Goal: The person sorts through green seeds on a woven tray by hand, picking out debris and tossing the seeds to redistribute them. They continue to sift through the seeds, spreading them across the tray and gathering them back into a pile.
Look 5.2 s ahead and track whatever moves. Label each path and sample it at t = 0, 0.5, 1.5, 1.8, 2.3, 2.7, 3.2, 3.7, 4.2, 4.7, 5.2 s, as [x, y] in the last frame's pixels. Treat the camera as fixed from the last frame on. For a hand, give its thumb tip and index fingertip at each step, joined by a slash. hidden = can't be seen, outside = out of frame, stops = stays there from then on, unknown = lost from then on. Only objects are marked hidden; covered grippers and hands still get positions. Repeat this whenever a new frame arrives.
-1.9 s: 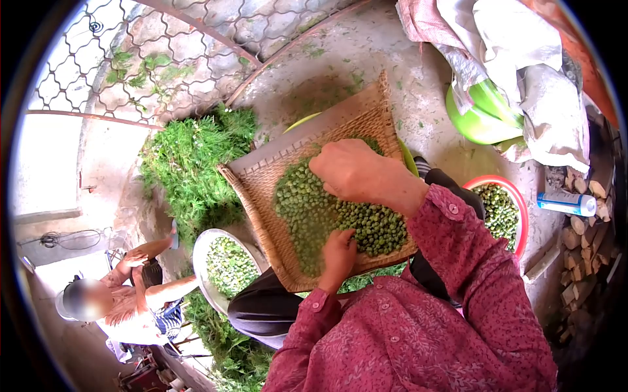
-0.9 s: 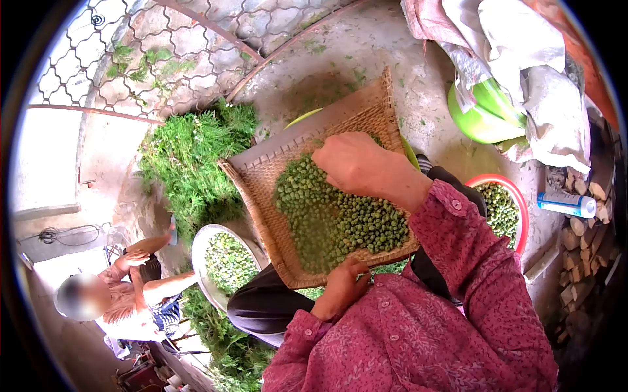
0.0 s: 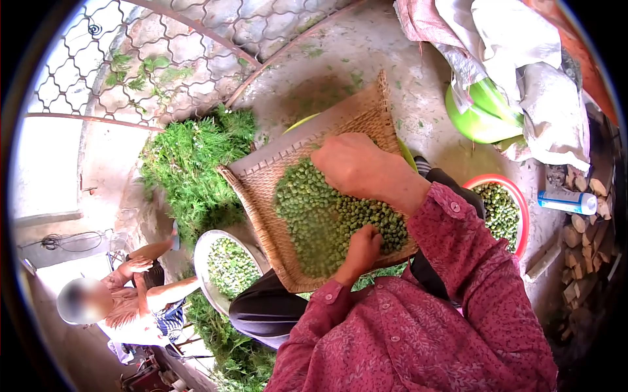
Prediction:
left hand: [378, 236]/[375, 235] [334, 217]/[331, 216] [325, 235]/[322, 235] [355, 288]/[357, 281] [311, 233]/[297, 217] [325, 229]/[313, 213] [370, 233]/[363, 219] [327, 232]/[321, 222] [332, 228]/[328, 221] [318, 228]/[319, 225] [315, 224]/[313, 220]

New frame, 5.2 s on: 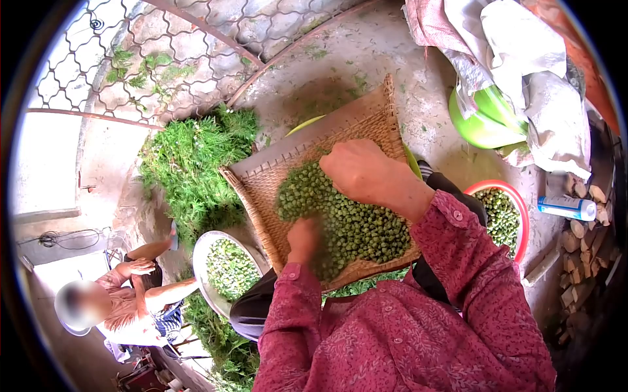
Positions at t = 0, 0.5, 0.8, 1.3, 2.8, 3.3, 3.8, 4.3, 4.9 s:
left hand: [318, 228]/[316, 223] [316, 234]/[313, 228] [319, 232]/[314, 223] [321, 228]/[318, 219] [336, 228]/[332, 226] [332, 224]/[330, 225] [328, 224]/[324, 221] [306, 228]/[305, 228] [321, 222]/[317, 221]

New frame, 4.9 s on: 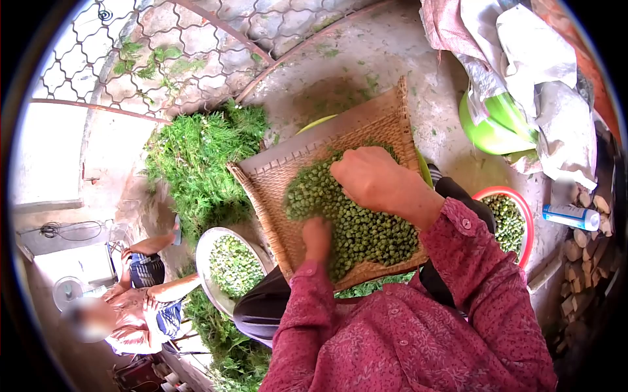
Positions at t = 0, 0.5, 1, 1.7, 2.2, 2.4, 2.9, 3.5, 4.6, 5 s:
pile of green seeds: [351, 215] [353, 215] [355, 223] [353, 215] [351, 203] [353, 200] [353, 200] [348, 204] [333, 216] [334, 217]
left hand: [329, 223]/[324, 221] [322, 224]/[319, 225] [367, 297]/[361, 291] [319, 238]/[312, 222] [370, 247]/[363, 235] [365, 257]/[361, 242] [223, 235]/[236, 226] [182, 217]/[195, 208] [176, 223]/[187, 217] [182, 220]/[195, 215]
right hand: [348, 181]/[350, 180] [350, 178]/[352, 177] [351, 186]/[354, 181] [350, 185]/[351, 180] [380, 196]/[380, 190] [392, 218]/[395, 206] [359, 240]/[358, 226] [325, 227]/[327, 225] [321, 247]/[322, 244] [328, 253]/[329, 251]

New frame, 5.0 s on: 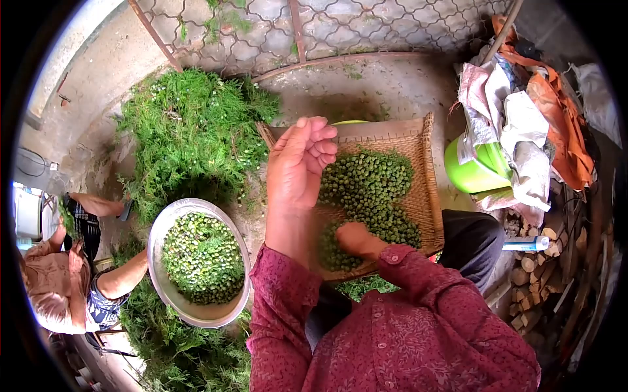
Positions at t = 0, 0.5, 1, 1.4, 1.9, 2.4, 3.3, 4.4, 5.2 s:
left hand: [303, 120]/[320, 122] [306, 122]/[323, 123] [320, 124]/[336, 127] [326, 125]/[341, 129] [317, 124]/[334, 126] [320, 125]/[336, 127] [323, 126]/[338, 129] [330, 128]/[345, 131] [329, 129]/[344, 132]
right hand: [344, 240]/[344, 239] [340, 242]/[341, 241] [367, 244]/[366, 245] [379, 275]/[372, 270] [356, 243]/[354, 240] [353, 244]/[354, 241] [353, 236]/[352, 233] [390, 225]/[383, 225] [370, 227]/[368, 228]

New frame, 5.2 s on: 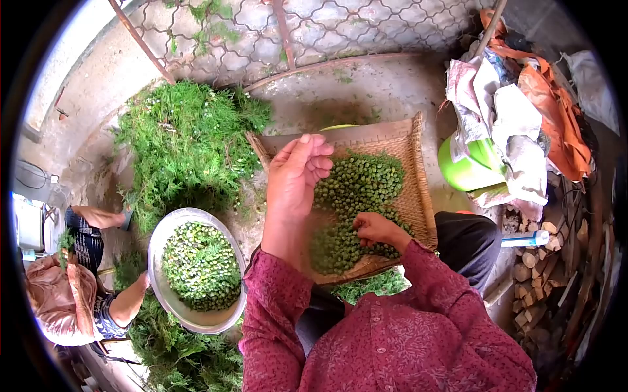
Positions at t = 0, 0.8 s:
right hand: [359, 230]/[358, 231] [344, 233]/[345, 230]

